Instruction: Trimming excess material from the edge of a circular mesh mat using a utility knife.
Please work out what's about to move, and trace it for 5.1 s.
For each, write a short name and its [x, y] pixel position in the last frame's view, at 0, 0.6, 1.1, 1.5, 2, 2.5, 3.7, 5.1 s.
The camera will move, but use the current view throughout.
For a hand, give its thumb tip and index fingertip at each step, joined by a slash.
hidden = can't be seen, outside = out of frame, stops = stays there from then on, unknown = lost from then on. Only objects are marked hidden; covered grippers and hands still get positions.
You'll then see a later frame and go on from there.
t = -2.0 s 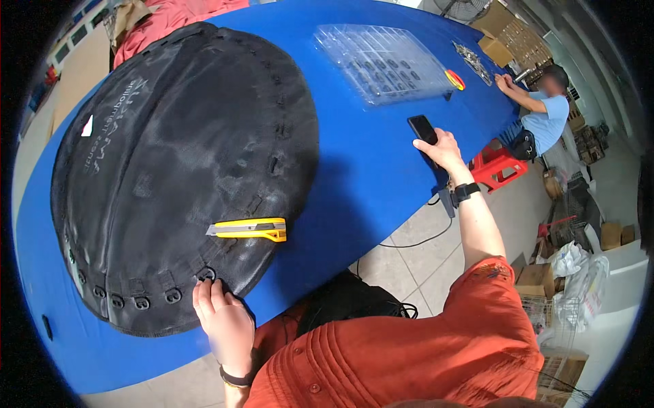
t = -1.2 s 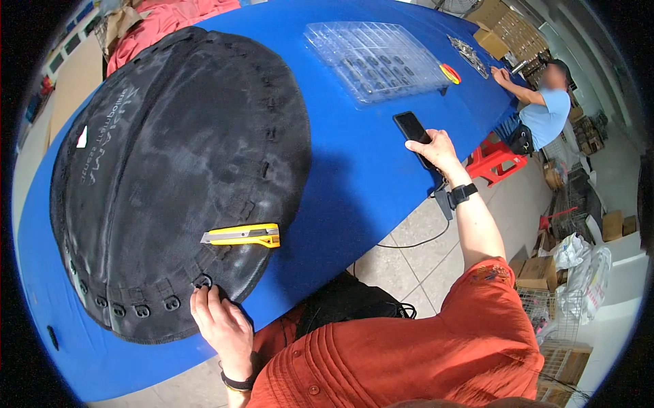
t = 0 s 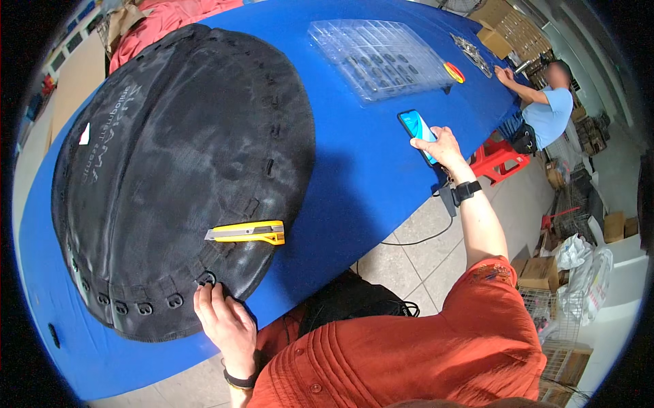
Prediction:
yellow utility knife: [246, 233] [246, 233] [246, 233] [246, 233] [246, 233] [246, 233] [233, 235] [225, 258]
black smartphone: [421, 136] [422, 136] [422, 136] [422, 135] [421, 136] [426, 135] [380, 153] [380, 153]
right hand: [411, 143]/[433, 129] [411, 144]/[433, 129] [412, 145]/[434, 129] [412, 145]/[432, 130] [412, 145]/[429, 133] [414, 142]/[430, 131] [250, 240]/[240, 221] [237, 262]/[218, 250]

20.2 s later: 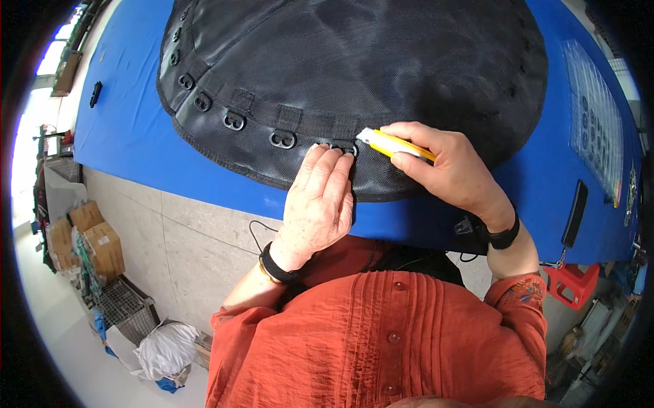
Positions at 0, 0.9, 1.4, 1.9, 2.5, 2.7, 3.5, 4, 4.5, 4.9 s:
yellow utility knife: [398, 147] [412, 117] [396, 144] [396, 150] [394, 150] [394, 149] [396, 150] [425, 124] [442, 122] [439, 122]
left hand: [341, 184]/[350, 154] [349, 183]/[352, 147] [350, 183]/[351, 152] [351, 184]/[351, 152] [351, 184]/[351, 153] [351, 183]/[351, 153] [350, 182]/[351, 152] [336, 182]/[346, 167] [392, 387]/[440, 375] [350, 386]/outside
right hand: [395, 156]/[386, 131] [411, 118]/[399, 99] [400, 151]/[379, 122] [398, 155]/[378, 127] [394, 154]/[375, 129] [394, 153]/[377, 130] [392, 151]/[376, 131] [420, 120]/[401, 98] [441, 115]/[426, 89] [434, 116]/[419, 91]

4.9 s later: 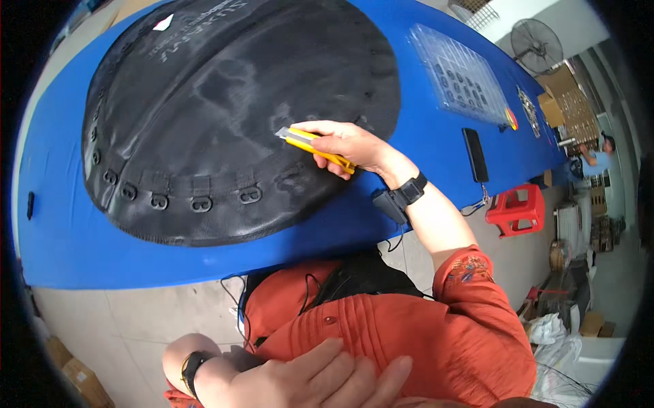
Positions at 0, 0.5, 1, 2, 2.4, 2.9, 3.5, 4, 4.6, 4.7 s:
yellow utility knife: [316, 146] [314, 148] [313, 149] [287, 175] stops
left hand: [353, 375]/[402, 358] [373, 383]/[414, 351] [267, 228]/[259, 198] stops
right hand: [308, 142]/[292, 130] [308, 145]/[290, 131] [311, 147]/[293, 132] [287, 181]/[266, 170] [289, 175]/[265, 170] stops

